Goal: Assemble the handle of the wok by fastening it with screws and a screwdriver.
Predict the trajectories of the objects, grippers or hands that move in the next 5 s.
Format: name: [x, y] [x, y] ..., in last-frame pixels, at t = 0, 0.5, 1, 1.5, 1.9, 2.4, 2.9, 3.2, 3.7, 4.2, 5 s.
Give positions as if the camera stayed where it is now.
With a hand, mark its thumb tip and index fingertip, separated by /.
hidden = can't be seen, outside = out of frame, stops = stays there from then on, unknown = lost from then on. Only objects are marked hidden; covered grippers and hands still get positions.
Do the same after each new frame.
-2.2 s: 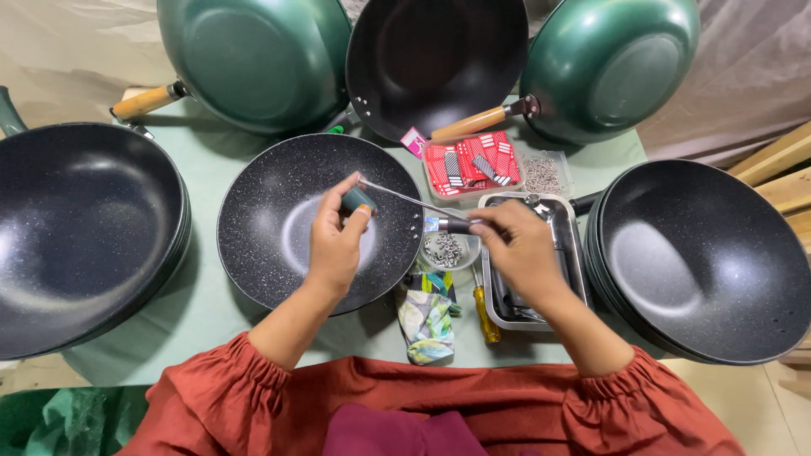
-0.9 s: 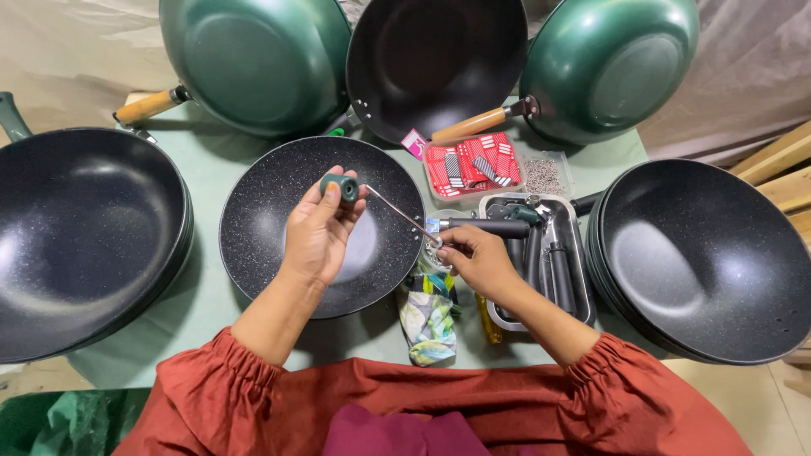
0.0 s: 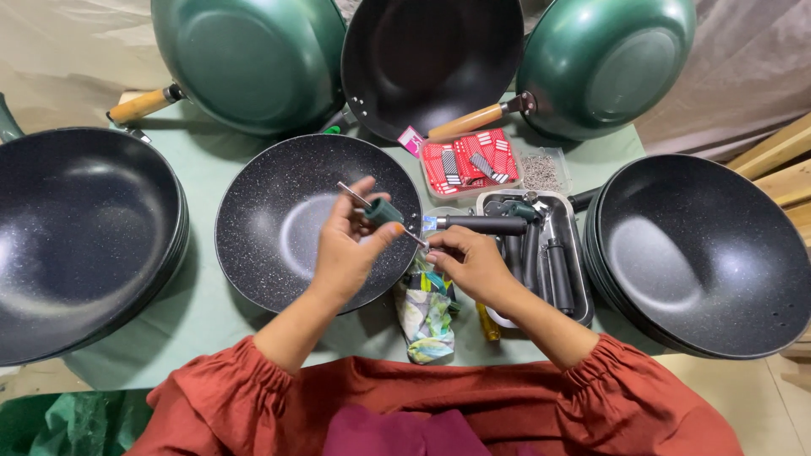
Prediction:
green handle end cap: [384, 214] [423, 241] [472, 217] [583, 186] [616, 220] [601, 229] [547, 230] [526, 232] stops
long metal screw with hanging loop: [387, 217] [388, 221] [435, 220] [556, 180] [592, 212] [581, 224] [571, 231] [548, 234] stops
left hand: [404, 227]/[374, 183] [422, 244]/[419, 218] [449, 221]/[456, 207] [468, 223]/[463, 191] [439, 239]/[442, 216] [442, 231]/[442, 213] [442, 239]/[443, 219] stops
right hand: [428, 255]/[423, 242] [433, 254]/[427, 246] [490, 204]/[481, 198] [626, 185]/[618, 184] [669, 227]/[660, 222] [656, 234]/[645, 230] [601, 225]/[591, 222] [568, 228]/[557, 226] [542, 233]/[544, 223] [556, 224]/[540, 223] [526, 243]/[532, 215]

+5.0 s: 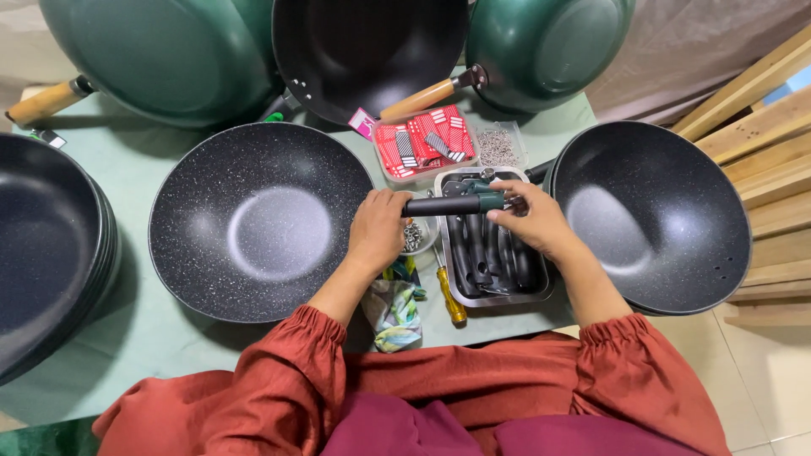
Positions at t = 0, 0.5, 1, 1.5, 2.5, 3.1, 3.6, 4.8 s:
right hand: [492, 215]/[496, 186] [496, 212]/[493, 187] [489, 212]/[485, 190] [486, 215]/[486, 186] [487, 200]/[488, 193] [484, 210]/[486, 197] [483, 212]/[482, 197] [477, 225]/[484, 185]

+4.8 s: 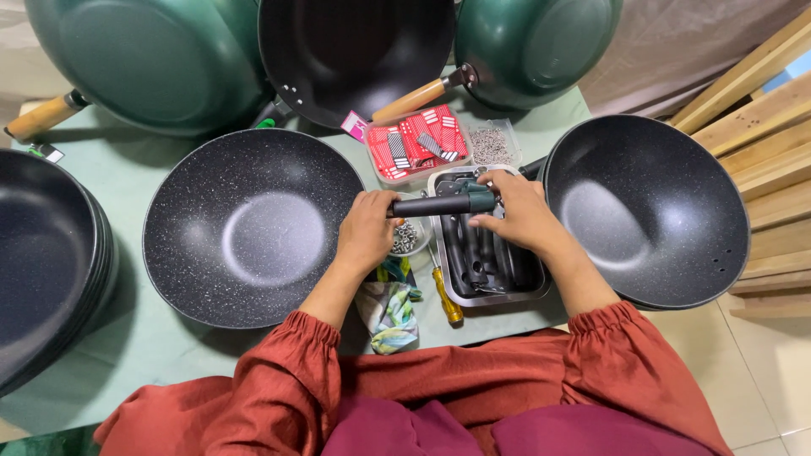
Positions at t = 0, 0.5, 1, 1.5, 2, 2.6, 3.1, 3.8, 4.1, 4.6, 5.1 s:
green handle end cap: [482, 201] [480, 197] [480, 196] [482, 222] [485, 213] [477, 199] stops
long metal screw with hanging loop: [499, 200] [499, 197] [499, 197] [500, 223] [503, 214] [496, 200] stops
right hand: [472, 223]/[478, 183] [475, 217]/[481, 179] [477, 215]/[482, 184] [481, 246]/[484, 217] [480, 230]/[479, 203] [477, 204]/[472, 183] [475, 203]/[474, 185] [476, 197]/[475, 180] [474, 216]/[479, 187] stops

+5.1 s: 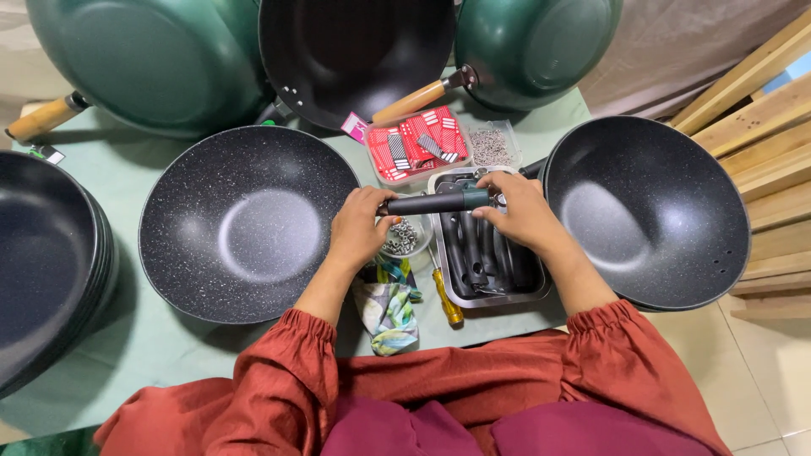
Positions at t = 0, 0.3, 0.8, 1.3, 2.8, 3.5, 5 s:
right hand: [473, 213]/[477, 185] [471, 206]/[476, 173] [504, 195]/[493, 192] [502, 195]/[495, 191] [494, 207]/[493, 195] [494, 196]/[486, 190] [495, 191]/[493, 206]

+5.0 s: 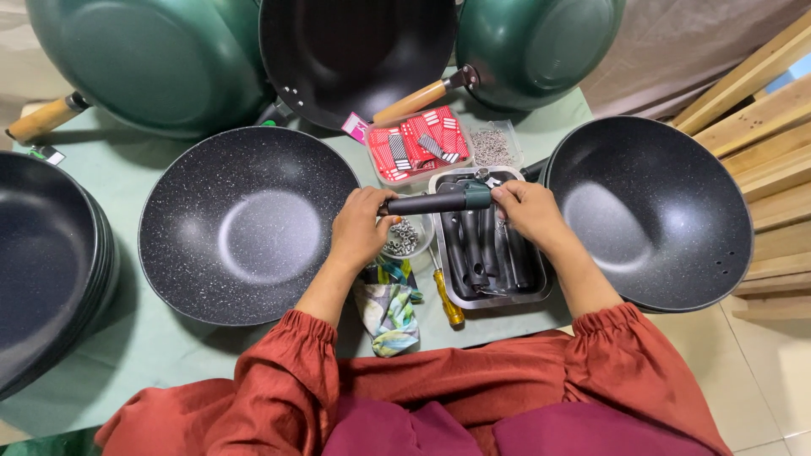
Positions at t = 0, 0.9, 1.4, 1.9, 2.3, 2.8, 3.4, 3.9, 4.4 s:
right hand: [497, 191]/[496, 206] [497, 195]/[491, 198] [497, 200]/[492, 191] [494, 206]/[492, 186] [494, 208]/[490, 186] [495, 188]/[487, 189] [484, 203]/[485, 182] [489, 210]/[492, 176] [487, 201]/[485, 194]

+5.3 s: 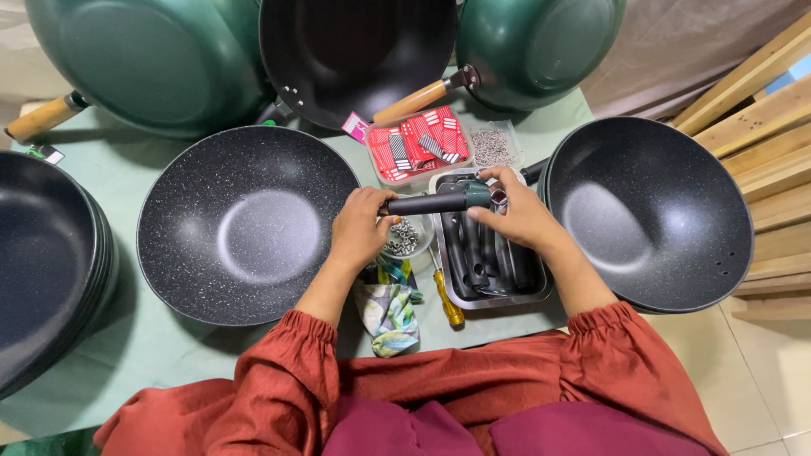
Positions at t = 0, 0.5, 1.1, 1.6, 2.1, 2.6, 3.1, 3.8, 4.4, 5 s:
right hand: [473, 215]/[482, 178] [482, 191]/[479, 195] [471, 203]/[475, 180] [478, 201]/[478, 191] [478, 200]/[481, 194] [476, 204]/[477, 190] [478, 208]/[479, 189] [479, 209]/[481, 189] [481, 220]/[484, 192] [481, 211]/[483, 190]

